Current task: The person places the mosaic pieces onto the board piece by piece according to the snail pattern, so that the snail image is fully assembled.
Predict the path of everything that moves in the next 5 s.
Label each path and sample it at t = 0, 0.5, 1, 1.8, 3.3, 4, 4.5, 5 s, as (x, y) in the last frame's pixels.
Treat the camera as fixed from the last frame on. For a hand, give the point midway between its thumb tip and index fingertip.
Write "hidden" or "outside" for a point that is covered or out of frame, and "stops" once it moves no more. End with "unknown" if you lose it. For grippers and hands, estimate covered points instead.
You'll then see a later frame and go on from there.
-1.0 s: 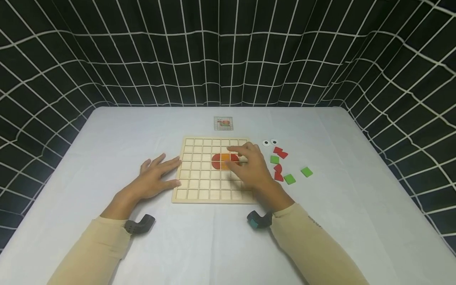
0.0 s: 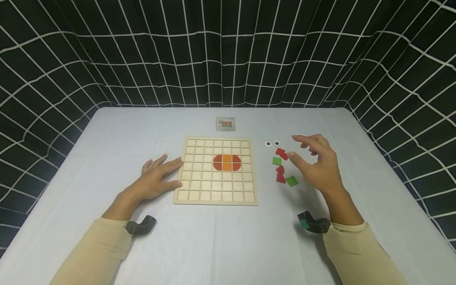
right hand: (296, 144) (308, 150) (303, 160) (288, 170) (283, 170) stops

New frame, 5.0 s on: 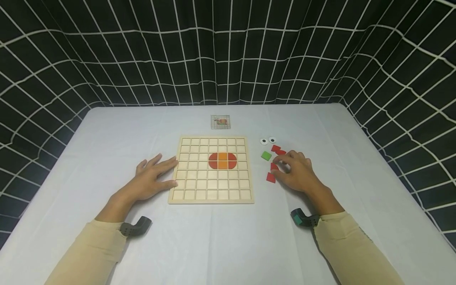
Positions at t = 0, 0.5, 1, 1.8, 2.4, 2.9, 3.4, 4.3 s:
red quarter-circle tile: (274, 166) (274, 166) (277, 161) (278, 157) (281, 153) (280, 154) (275, 158) (241, 170)
right hand: (278, 167) (277, 167) (279, 163) (280, 158) (278, 155) (280, 151) (277, 154) (247, 165)

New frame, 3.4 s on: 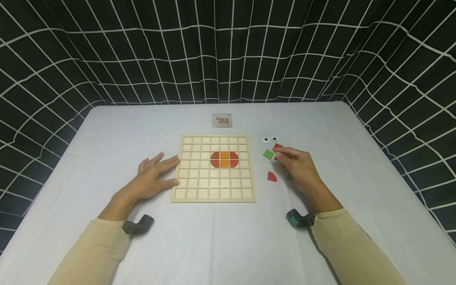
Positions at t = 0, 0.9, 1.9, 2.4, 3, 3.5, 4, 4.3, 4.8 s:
red quarter-circle tile: (277, 157) (243, 169) (235, 173) stops
right hand: (279, 153) (249, 163) (238, 169) (239, 170) (241, 166) (263, 157) (293, 151) (310, 152) (314, 161)

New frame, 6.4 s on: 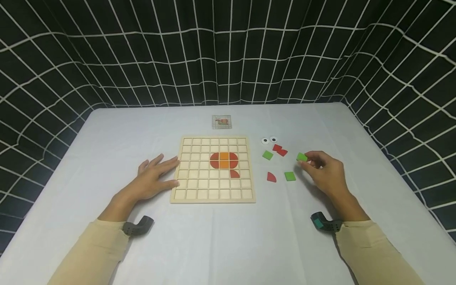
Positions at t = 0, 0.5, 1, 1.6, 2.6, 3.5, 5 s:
green square tile: (302, 158) (293, 154) (270, 152) (238, 159) (225, 170) stops
right hand: (307, 160) (298, 156) (275, 154) (243, 161) (229, 172) (230, 174) (272, 157)

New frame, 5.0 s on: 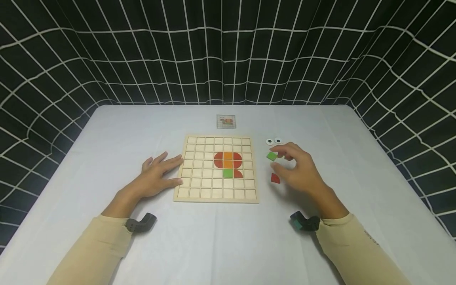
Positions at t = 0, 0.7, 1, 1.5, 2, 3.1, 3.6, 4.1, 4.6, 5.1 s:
green square tile: (294, 178) (294, 178) (294, 178) (293, 177) (294, 172) (259, 157) (237, 158) (220, 164) (218, 169) (219, 172)
right hand: (277, 158) (303, 165) (299, 175) (299, 179) (300, 174) (263, 160) (240, 162) (223, 165) (221, 171) (222, 173)

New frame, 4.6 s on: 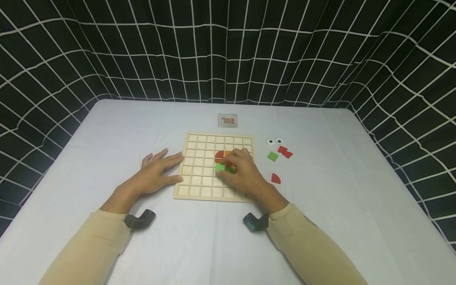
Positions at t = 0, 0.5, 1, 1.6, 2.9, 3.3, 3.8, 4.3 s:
right hand: (223, 170) (223, 172) (224, 171) (237, 166) (230, 177) (230, 178) (255, 168) (277, 175)

